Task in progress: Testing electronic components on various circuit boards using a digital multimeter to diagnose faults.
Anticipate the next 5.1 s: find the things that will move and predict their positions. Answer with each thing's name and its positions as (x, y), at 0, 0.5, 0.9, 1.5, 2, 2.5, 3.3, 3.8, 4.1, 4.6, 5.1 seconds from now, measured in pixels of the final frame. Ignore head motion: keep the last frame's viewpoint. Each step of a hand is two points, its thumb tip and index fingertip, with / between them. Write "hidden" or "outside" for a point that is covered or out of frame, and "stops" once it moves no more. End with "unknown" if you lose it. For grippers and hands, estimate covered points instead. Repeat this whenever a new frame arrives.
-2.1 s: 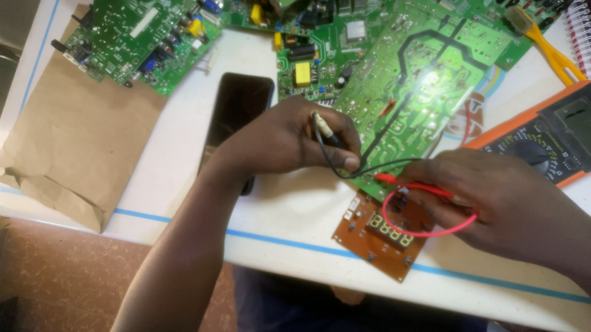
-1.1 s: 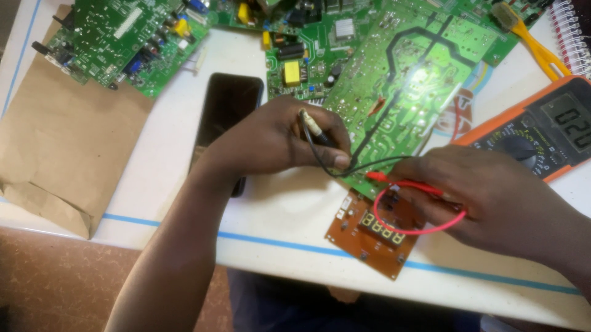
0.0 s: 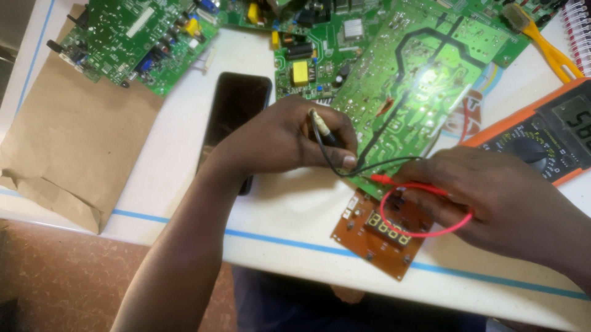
black multimeter probe: (328, 135) (327, 133) (327, 134) (327, 135) (329, 136) (329, 136) (328, 136) (331, 136) (331, 141) (328, 165) (322, 200)
red multimeter probe: (417, 186) (419, 186) (421, 185) (421, 184) (422, 185) (421, 185) (422, 186) (421, 185) (444, 182) (453, 170) (448, 182)
left hand: (357, 165)/(354, 161) (357, 164)/(354, 160) (357, 165)/(353, 160) (356, 168)/(355, 162) (356, 168)/(356, 162) (357, 167)/(357, 162) (356, 168)/(354, 162) (359, 169)/(357, 164) (358, 168)/(358, 164) (368, 182)/(362, 174) (353, 194)/(351, 186)
right hand: (418, 198)/(397, 181) (417, 197)/(398, 183) (416, 196)/(402, 179) (416, 198)/(399, 175) (414, 192)/(392, 180) (419, 196)/(398, 178) (419, 197)/(400, 182) (414, 194)/(401, 184) (427, 193)/(419, 187) (433, 181)/(427, 176) (436, 196)/(416, 179)

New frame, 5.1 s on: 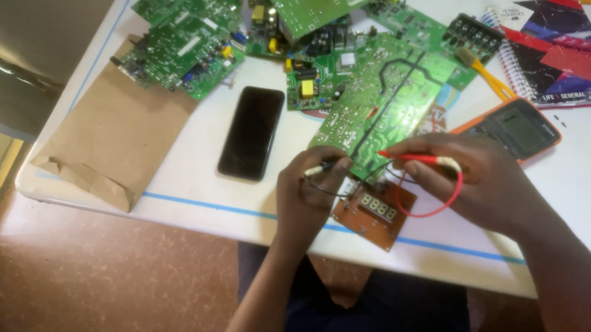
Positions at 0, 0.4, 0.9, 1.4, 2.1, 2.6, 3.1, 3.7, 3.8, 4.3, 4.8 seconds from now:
red multimeter probe: (418, 158) (420, 172) (394, 181) (391, 181) (392, 183) (392, 185) (391, 184) (393, 182) (393, 182) (394, 184) (422, 147)
left hand: (348, 160)/(347, 157) (340, 164)/(348, 162) (337, 165)/(345, 157) (337, 165)/(344, 156) (338, 166)/(344, 157) (339, 166)/(345, 158) (337, 166)/(344, 158) (339, 169)/(344, 161) (340, 171)/(344, 161) (340, 170)/(344, 161) (331, 164)/(336, 157)
right hand: (410, 167)/(395, 159) (402, 168)/(398, 157) (381, 183)/(380, 171) (378, 181)/(378, 172) (378, 184)/(377, 174) (379, 185)/(376, 172) (378, 186)/(372, 172) (380, 182)/(377, 170) (379, 182)/(376, 171) (380, 185)/(376, 174) (386, 175)/(392, 151)

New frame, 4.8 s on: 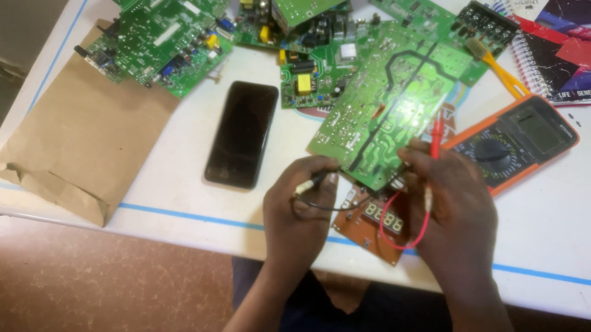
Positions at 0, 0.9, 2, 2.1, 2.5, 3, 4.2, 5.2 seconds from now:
black multimeter probe: (317, 180) (320, 192) (311, 188) (308, 185) (316, 188) (314, 188) (314, 185) (308, 201)
red multimeter probe: (434, 155) (411, 163) (417, 191) (396, 197) (394, 202) (392, 201) (394, 195) (430, 164)
large circuit board with green and tan sides: (391, 108) (404, 107) (398, 120) (398, 118) (397, 118) (398, 119) (398, 119) (415, 106)
left hand: (333, 175)/(338, 167) (344, 187)/(350, 187) (329, 181)/(330, 176) (331, 181)/(331, 175) (330, 182)/(334, 176) (330, 184)/(334, 177) (331, 182)/(336, 175) (337, 212)/(340, 197)
right hand: (392, 184)/(401, 159) (379, 186)/(385, 160) (402, 193)/(409, 173) (387, 197)/(384, 186) (380, 201)/(377, 191) (378, 201)/(376, 194) (383, 198)/(376, 185) (376, 214)/(406, 173)

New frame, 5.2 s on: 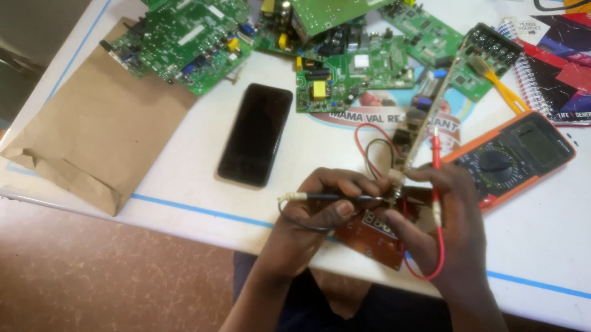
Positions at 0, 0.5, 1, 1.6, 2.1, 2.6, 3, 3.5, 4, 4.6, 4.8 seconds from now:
black multimeter probe: (323, 196) (345, 204) (356, 213) (356, 205) (339, 194) (340, 188) (312, 184) (322, 189) (318, 191) (369, 188) (367, 189)
red multimeter probe: (437, 171) (449, 204) (453, 207) (478, 206) (485, 203) (475, 203) (425, 228) (375, 248) (429, 252) (419, 191) (414, 193)
large circuit board with green and tan sides: (426, 115) (432, 124) (437, 127) (459, 128) (443, 133) (425, 111) (360, 128) (360, 124) (363, 124) (366, 119) (366, 119)
small brown board with digital display: (374, 231) (374, 231) (374, 231) (374, 231) (374, 231) (374, 231) (374, 231) (367, 279) (424, 230) (425, 247) (425, 247)
left hand: (351, 208)/(353, 194) (364, 205)/(378, 202) (375, 217)/(391, 221) (370, 210)/(388, 211) (350, 193)/(370, 175) (351, 188)/(370, 173) (326, 176)/(336, 162) (336, 181)/(344, 166) (333, 180)/(340, 162) (383, 178)/(389, 164) (382, 178)/(387, 167)
right hand: (383, 216)/(414, 178) (395, 207)/(428, 171) (399, 203)/(435, 167) (418, 198)/(467, 155) (433, 202)/(471, 143) (426, 202)/(449, 151) (403, 220)/(394, 231) (360, 271)/(354, 249) (414, 261)/(404, 260) (410, 194)/(409, 178) (404, 198)/(406, 182)

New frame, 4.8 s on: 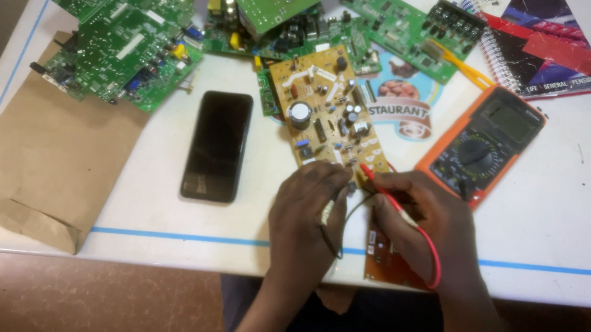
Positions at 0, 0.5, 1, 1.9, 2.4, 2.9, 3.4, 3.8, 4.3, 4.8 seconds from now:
black multimeter probe: (333, 200) (333, 206) (333, 209) (332, 206) (332, 207) (331, 209) (354, 223) (363, 225) (389, 188) (380, 185)
red multimeter probe: (386, 194) (386, 196) (387, 198) (384, 198) (384, 199) (383, 199) (345, 239) (354, 243) (336, 190) (333, 187)
left hand: (347, 187)/(352, 173) (345, 190)/(353, 178) (347, 190)/(354, 176) (352, 189)/(356, 177) (349, 189)/(355, 176) (350, 189)/(355, 177) (366, 224)/(376, 189) (369, 237)/(375, 183) (344, 191)/(349, 177) (340, 191)/(347, 184)
right hand: (376, 200)/(376, 183) (376, 202)/(374, 185) (375, 204)/(375, 187) (371, 204)/(372, 188) (373, 204)/(375, 188) (373, 204)/(374, 190) (380, 215)/(371, 209) (373, 222)/(377, 216) (389, 195)/(381, 178) (376, 198)/(376, 178)

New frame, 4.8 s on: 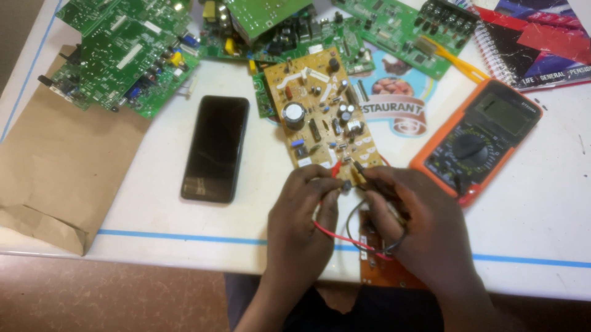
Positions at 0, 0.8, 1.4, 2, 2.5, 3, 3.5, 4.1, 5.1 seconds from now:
black multimeter probe: (374, 184) (371, 186) (376, 181) (369, 182) (368, 183) (365, 187) (367, 190) (363, 212) (378, 242)
red multimeter probe: (326, 186) (331, 192) (327, 179) (327, 178) (328, 178) (329, 181) (330, 188) (339, 193) (397, 196)
left hand: (333, 190)/(340, 183) (339, 203)/(346, 196) (329, 195)/(343, 180) (325, 194)/(339, 176) (330, 194)/(343, 179) (331, 195)/(344, 183) (332, 201)/(345, 190) (361, 215)/(359, 191) (354, 226)/(375, 211)
right hand: (370, 196)/(369, 176) (369, 196)/(367, 181) (371, 195)/(366, 163) (366, 200)/(359, 163) (361, 203)/(358, 165) (357, 205)/(357, 168) (359, 209)/(359, 172) (372, 221)/(356, 190) (365, 196)/(372, 194)

